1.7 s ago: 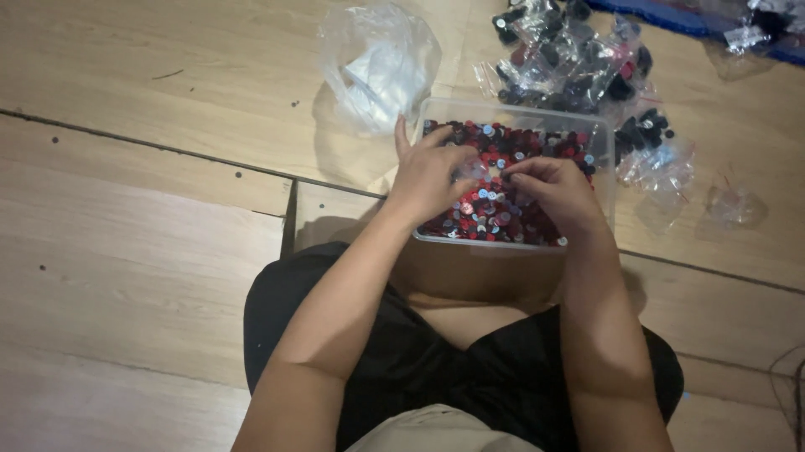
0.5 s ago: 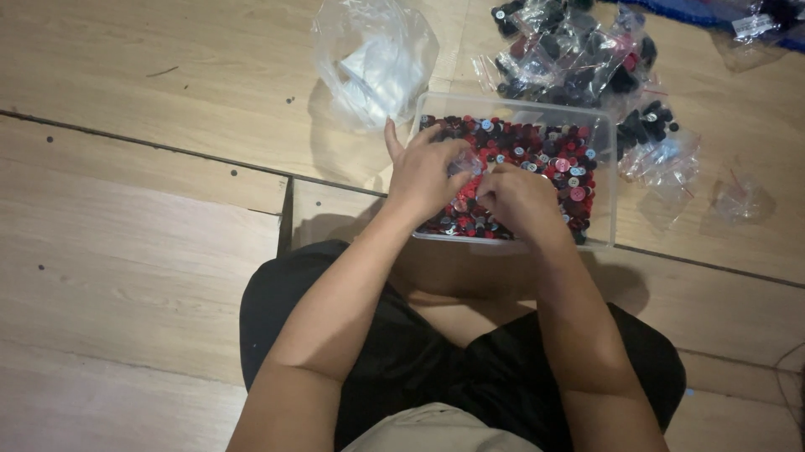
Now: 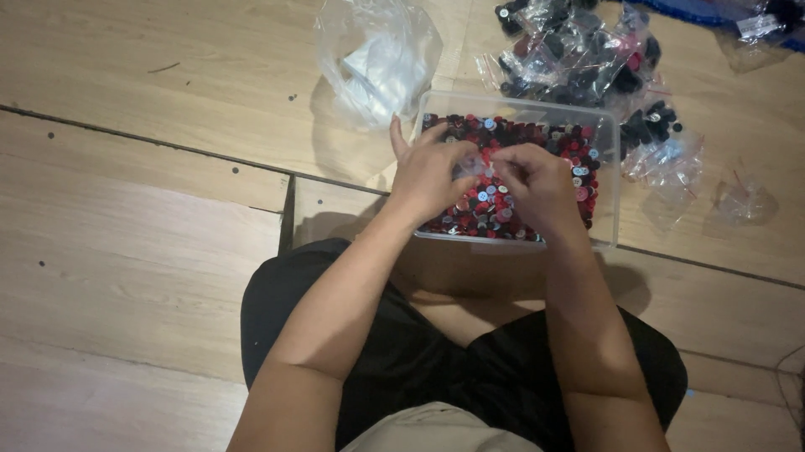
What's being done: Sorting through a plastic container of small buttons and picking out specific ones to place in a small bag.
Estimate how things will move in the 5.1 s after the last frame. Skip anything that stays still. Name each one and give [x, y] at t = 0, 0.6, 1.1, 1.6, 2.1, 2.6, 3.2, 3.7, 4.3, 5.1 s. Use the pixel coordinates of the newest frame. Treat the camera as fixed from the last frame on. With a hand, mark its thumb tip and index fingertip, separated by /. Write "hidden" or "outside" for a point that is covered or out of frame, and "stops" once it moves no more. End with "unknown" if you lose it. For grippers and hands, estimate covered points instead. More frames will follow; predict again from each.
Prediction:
small clear plastic bag: [470, 167] [470, 167] [469, 163] [471, 163] [475, 174] [486, 178] stops
left hand: [476, 184]/[475, 155] [473, 179]/[473, 155] [470, 174]/[471, 151] [473, 177]/[472, 151] [479, 187]/[480, 160] [488, 194]/[490, 162] stops
right hand: [498, 166]/[497, 155] [500, 168]/[507, 168] [497, 142]/[505, 134] [518, 182]/[513, 176] [518, 176]/[511, 170] [506, 170]/[499, 156] [505, 171]/[498, 157] [509, 174]/[506, 167] [524, 167]/[515, 162] [513, 173]/[507, 154]

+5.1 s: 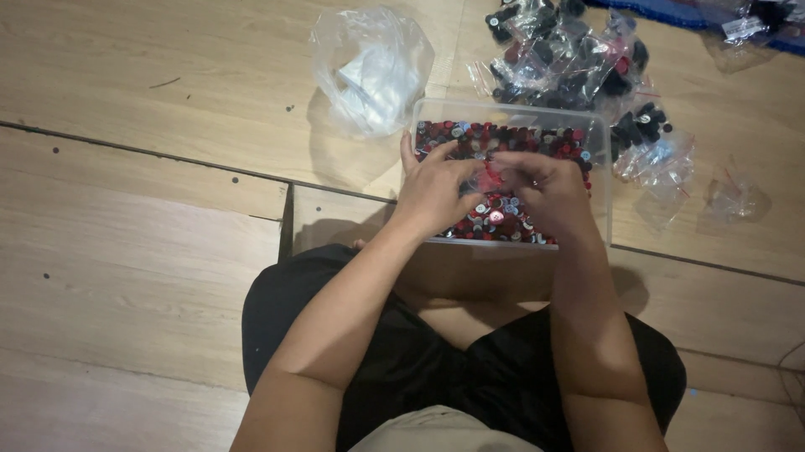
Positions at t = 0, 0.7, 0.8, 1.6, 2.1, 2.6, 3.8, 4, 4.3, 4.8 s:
right hand: [507, 177]/[501, 159] [517, 174]/[512, 170] [516, 174]/[509, 170] [505, 174]/[501, 169] [512, 176]/[509, 167] [483, 185]/[489, 182] [511, 184]/[506, 176] [506, 191]/[503, 186] [502, 176]/[504, 170] [501, 203]/[503, 201]

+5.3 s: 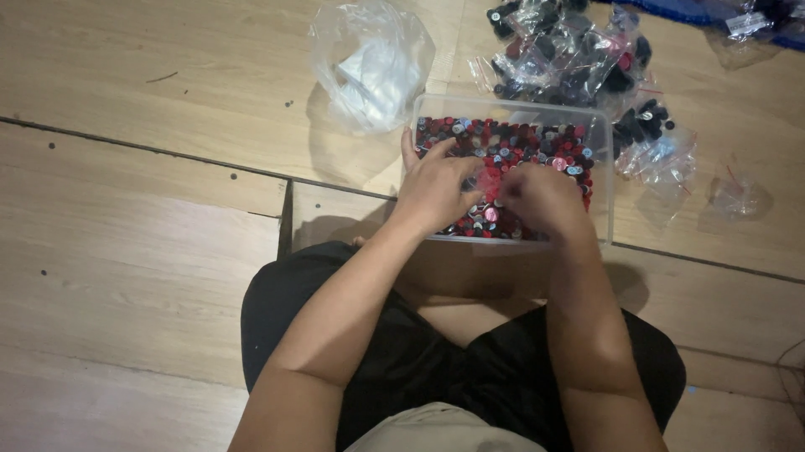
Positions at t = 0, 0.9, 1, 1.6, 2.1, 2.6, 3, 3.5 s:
right hand: [502, 201]/[505, 195] [494, 161]/[498, 167] [503, 182]/[498, 174] [501, 177]/[499, 166] [503, 185]/[502, 181] [518, 167]/[516, 170] [495, 179]/[497, 175] [498, 172]/[498, 167]

